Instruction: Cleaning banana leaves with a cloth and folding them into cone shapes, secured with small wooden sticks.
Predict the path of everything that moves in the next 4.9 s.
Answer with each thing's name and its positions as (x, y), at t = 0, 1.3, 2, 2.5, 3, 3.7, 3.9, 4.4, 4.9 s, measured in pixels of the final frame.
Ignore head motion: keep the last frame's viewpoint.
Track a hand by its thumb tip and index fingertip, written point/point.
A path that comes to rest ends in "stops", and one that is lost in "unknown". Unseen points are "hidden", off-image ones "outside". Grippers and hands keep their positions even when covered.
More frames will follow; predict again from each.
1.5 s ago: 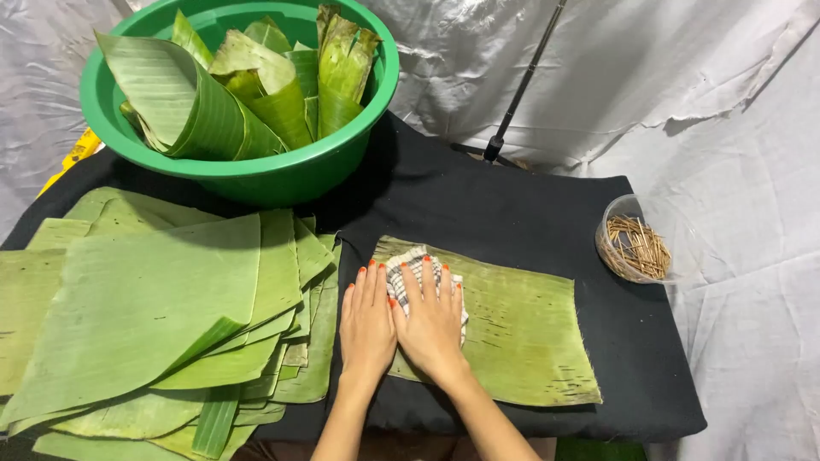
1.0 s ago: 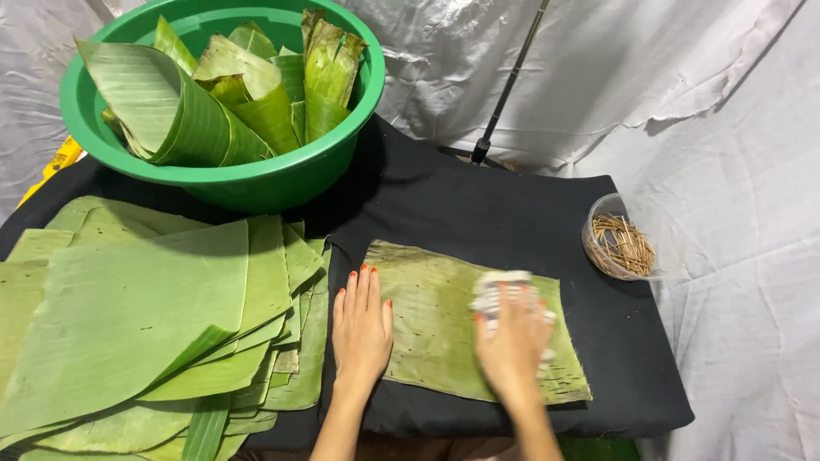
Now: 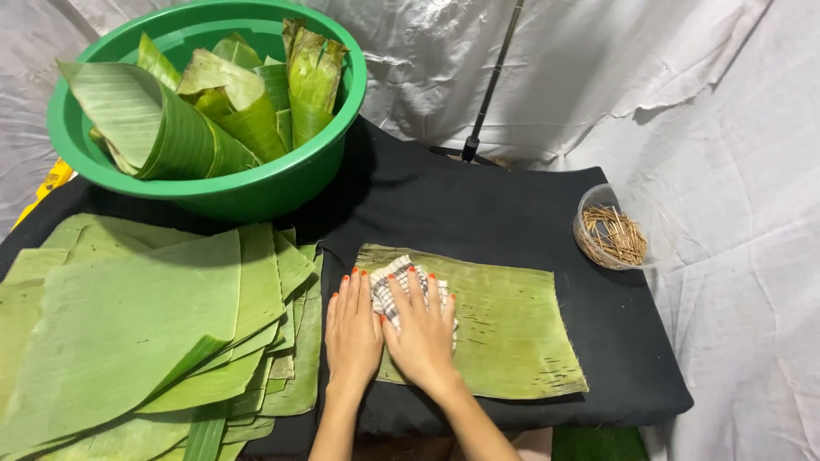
speckled green banana leaf: (469, 323) (469, 323) (455, 331) (453, 311) (437, 325) stops
white checked cloth: (411, 297) (581, 307) (616, 334) (616, 334) (616, 334) (586, 299) (480, 291) (412, 321) (438, 324)
left hand: (374, 314)/(361, 276) (372, 310)/(360, 278) (371, 304)/(353, 266) (343, 274)/(351, 259) (316, 359)/(326, 372) (379, 316)/(351, 278) (379, 314)/(352, 281) (355, 327)/(346, 289) (357, 329)/(347, 288)
right hand: (385, 321)/(395, 279) (581, 319)/(592, 285) (542, 329)/(558, 320) (566, 302)/(563, 285) (554, 339)/(536, 336) (581, 314)/(588, 281) (481, 311)/(478, 284) (383, 329)/(385, 290) (406, 328)/(413, 293)

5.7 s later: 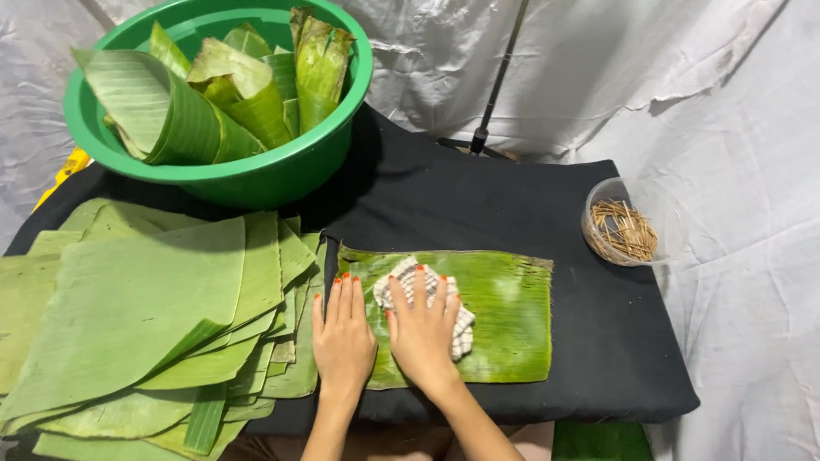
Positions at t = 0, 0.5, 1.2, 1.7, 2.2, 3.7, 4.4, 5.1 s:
white checked cloth: (423, 303) (523, 315) (490, 317) (447, 316) (528, 314) (537, 332) (623, 337) (624, 339)
left hand: (362, 318)/(352, 281) (360, 317)/(356, 281) (357, 313)/(361, 280) (359, 312)/(362, 279) (358, 312)/(361, 279) (359, 317)/(358, 284) (360, 320)/(362, 282) (356, 362)/(360, 326)
right hand: (390, 314)/(394, 279) (482, 319)/(495, 283) (449, 320)/(454, 288) (410, 316)/(411, 288) (490, 307)/(498, 278) (523, 355)/(511, 306) (568, 335)/(594, 295) (524, 328)/(551, 298)

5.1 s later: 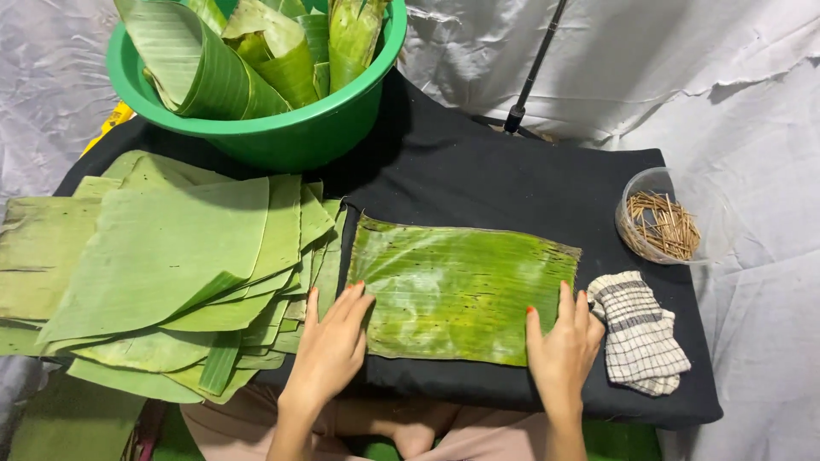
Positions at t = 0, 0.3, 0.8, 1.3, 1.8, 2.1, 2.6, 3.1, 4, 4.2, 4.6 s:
speckled green banana leaf: (461, 293) (458, 293) (465, 295) (464, 287) (428, 300) (429, 302) (440, 299) (427, 265) (425, 265) (422, 260) (431, 254)
left hand: (360, 331)/(367, 296) (361, 279)/(363, 235) (363, 276)/(354, 231) (348, 264)/(349, 238) (309, 332)/(333, 324) (328, 335)/(350, 314) (358, 295)/(347, 306) (386, 245)/(392, 273) (418, 259)/(421, 263) (410, 261)/(411, 254) (392, 281)/(385, 273)
right hand: (533, 315)/(565, 287) (544, 300)/(570, 275) (561, 304)/(565, 291) (573, 307)/(584, 291) (548, 310)/(535, 300) (542, 297)/(546, 274) (532, 299)/(543, 273) (433, 317)/(427, 302) (442, 290)/(451, 229) (455, 275)/(461, 232) (441, 294)/(463, 238)

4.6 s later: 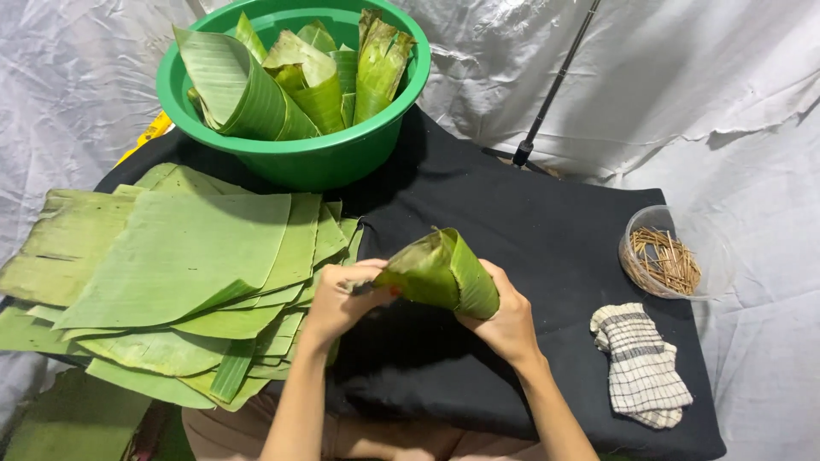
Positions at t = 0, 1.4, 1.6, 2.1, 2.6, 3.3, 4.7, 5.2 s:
speckled green banana leaf: (443, 273) (466, 259) (460, 259) (453, 262) (456, 263) (444, 272) (427, 289) (516, 290)
left hand: (404, 297)/(398, 289) (460, 282)/(458, 278) (446, 282)/(445, 282) (446, 302)/(438, 277) (455, 292)/(453, 291) (456, 320)/(433, 312) (432, 312)/(424, 299) (522, 315)/(518, 303)
right hand: (449, 313)/(472, 261) (464, 297)/(482, 269) (458, 305)/(475, 278) (453, 310)/(467, 285) (451, 314)/(467, 286) (446, 331)/(454, 305) (483, 306)/(479, 290) (583, 331)/(579, 311)

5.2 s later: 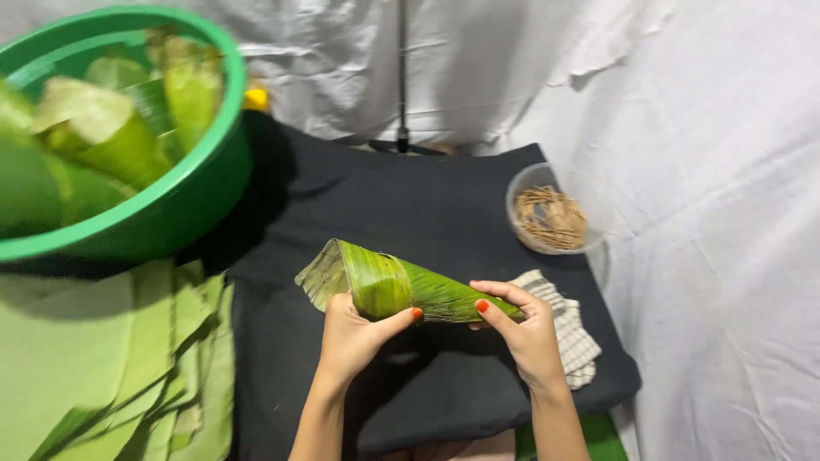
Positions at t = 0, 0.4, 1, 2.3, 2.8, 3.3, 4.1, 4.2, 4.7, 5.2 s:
speckled green banana leaf: (404, 287) (512, 250) (502, 226) (497, 229) (497, 229) (453, 240) (326, 301) (327, 297) (333, 297) (334, 298)
small wooden stick: hidden hidden hidden (574, 208) (577, 205) (534, 231) (366, 317) stops
left hand: (412, 314)/(405, 302) (520, 275)/(514, 262) (520, 244)/(509, 239) (511, 248)/(500, 240) (510, 249)/(499, 240) (470, 261)/(457, 255) (357, 320)/(347, 313) (357, 320)/(345, 313) (354, 322)/(344, 308) (355, 324)/(338, 310)
right hand: (479, 306)/(473, 286) (582, 282)/(576, 261) (587, 213)/(574, 208) (583, 218)/(573, 209) (581, 216)/(579, 204) (538, 231)/(542, 223) (370, 321)/(376, 319) stops

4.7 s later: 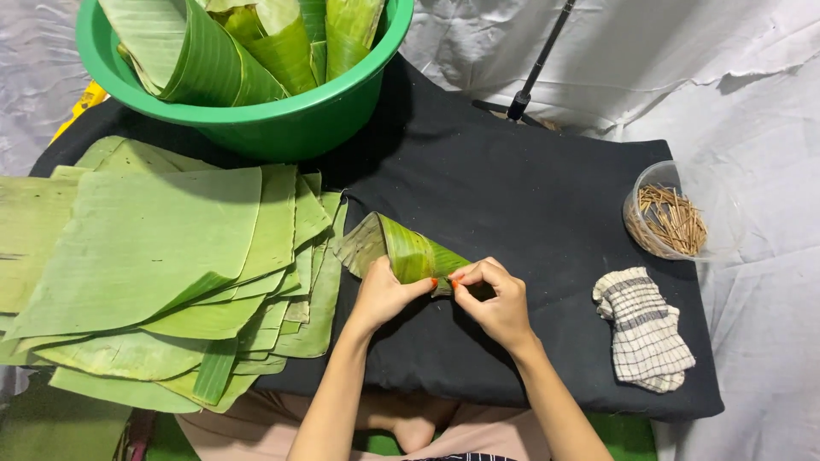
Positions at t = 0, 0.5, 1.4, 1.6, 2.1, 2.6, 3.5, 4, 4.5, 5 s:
speckled green banana leaf: (416, 255) (417, 256) (413, 257) (414, 256) (415, 256) (415, 255) (417, 254) (418, 254) (426, 250) (439, 243)
left hand: (434, 284)/(423, 269) (435, 287)/(415, 269) (439, 291)/(425, 265) (442, 289)/(425, 266) (444, 292)/(426, 268) (439, 290)/(425, 273) (440, 286)/(430, 272) (437, 283)/(429, 268) (431, 274)/(419, 265) (412, 252)/(404, 258)
right hand: (458, 285)/(463, 289) (457, 282)/(462, 289) (457, 266)/(450, 264) (457, 275)/(448, 269) (457, 270)/(448, 270) (455, 271)/(448, 275) (455, 275)/(450, 273) (457, 271)/(452, 268) (496, 250)/(493, 239) (512, 265)/(515, 246)

